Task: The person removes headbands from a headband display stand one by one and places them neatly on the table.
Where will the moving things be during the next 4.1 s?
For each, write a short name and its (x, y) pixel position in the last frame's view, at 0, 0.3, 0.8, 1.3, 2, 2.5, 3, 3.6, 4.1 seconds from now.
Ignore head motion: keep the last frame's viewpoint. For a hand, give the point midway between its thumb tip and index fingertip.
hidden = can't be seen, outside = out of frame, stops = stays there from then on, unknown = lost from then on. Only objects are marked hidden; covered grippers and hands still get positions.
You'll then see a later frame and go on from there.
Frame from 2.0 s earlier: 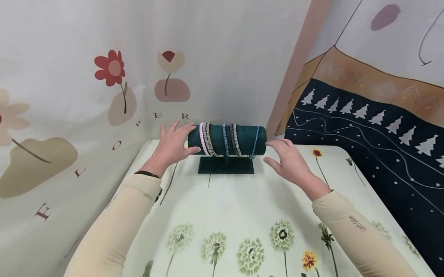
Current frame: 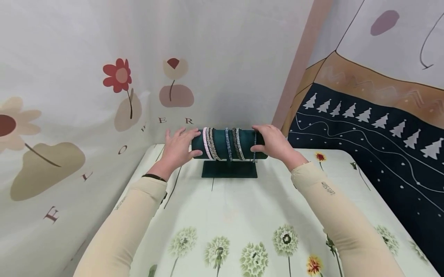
thin blue beaded headband: (255, 145) (255, 145) (256, 145) (254, 144) (253, 144) (256, 143) (262, 144) (272, 142) (283, 150)
right hand: (246, 139) (246, 141) (245, 140) (247, 139) (244, 141) (249, 141) (257, 142) (269, 141) (280, 151)

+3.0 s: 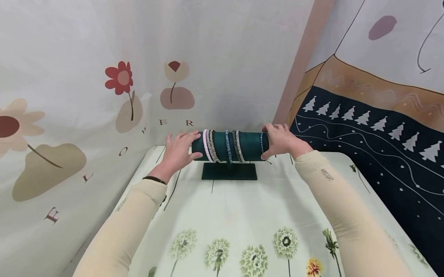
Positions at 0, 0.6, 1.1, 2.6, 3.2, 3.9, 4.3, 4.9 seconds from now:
thin blue beaded headband: (262, 145) (272, 144) (282, 152) (273, 170) (270, 173) (267, 174) (267, 175) (272, 174)
right hand: (256, 144) (269, 143) (279, 153) (269, 171) (266, 173) (263, 175) (262, 174) (263, 167)

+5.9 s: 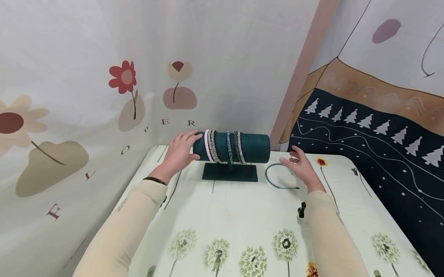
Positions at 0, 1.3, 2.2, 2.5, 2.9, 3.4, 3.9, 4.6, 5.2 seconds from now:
right hand: (282, 152) (273, 129) (242, 138) (235, 145) (234, 148) (233, 147) (238, 145) stops

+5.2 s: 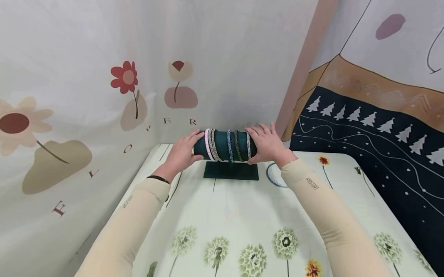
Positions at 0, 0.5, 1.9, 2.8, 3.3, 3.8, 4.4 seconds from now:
black and silver rhinestone headband: (248, 145) (258, 144) (251, 145) (265, 144) (276, 144) (286, 152) (293, 155)
right hand: (241, 146) (248, 145) (243, 146) (255, 144) (267, 146) (279, 150) (288, 154)

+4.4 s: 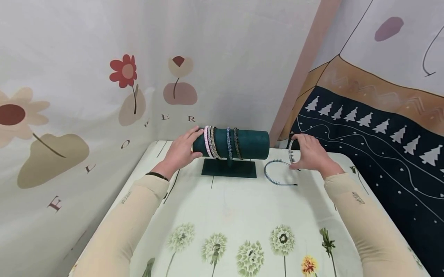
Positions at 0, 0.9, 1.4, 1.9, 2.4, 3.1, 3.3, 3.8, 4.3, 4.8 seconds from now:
black and silver rhinestone headband: (291, 153) (305, 171) (295, 170) (299, 165) (300, 166) stops
right hand: (286, 152) (306, 174) (303, 181) (302, 178) (302, 176) (311, 157) (319, 150) (305, 147) (290, 142) (262, 133)

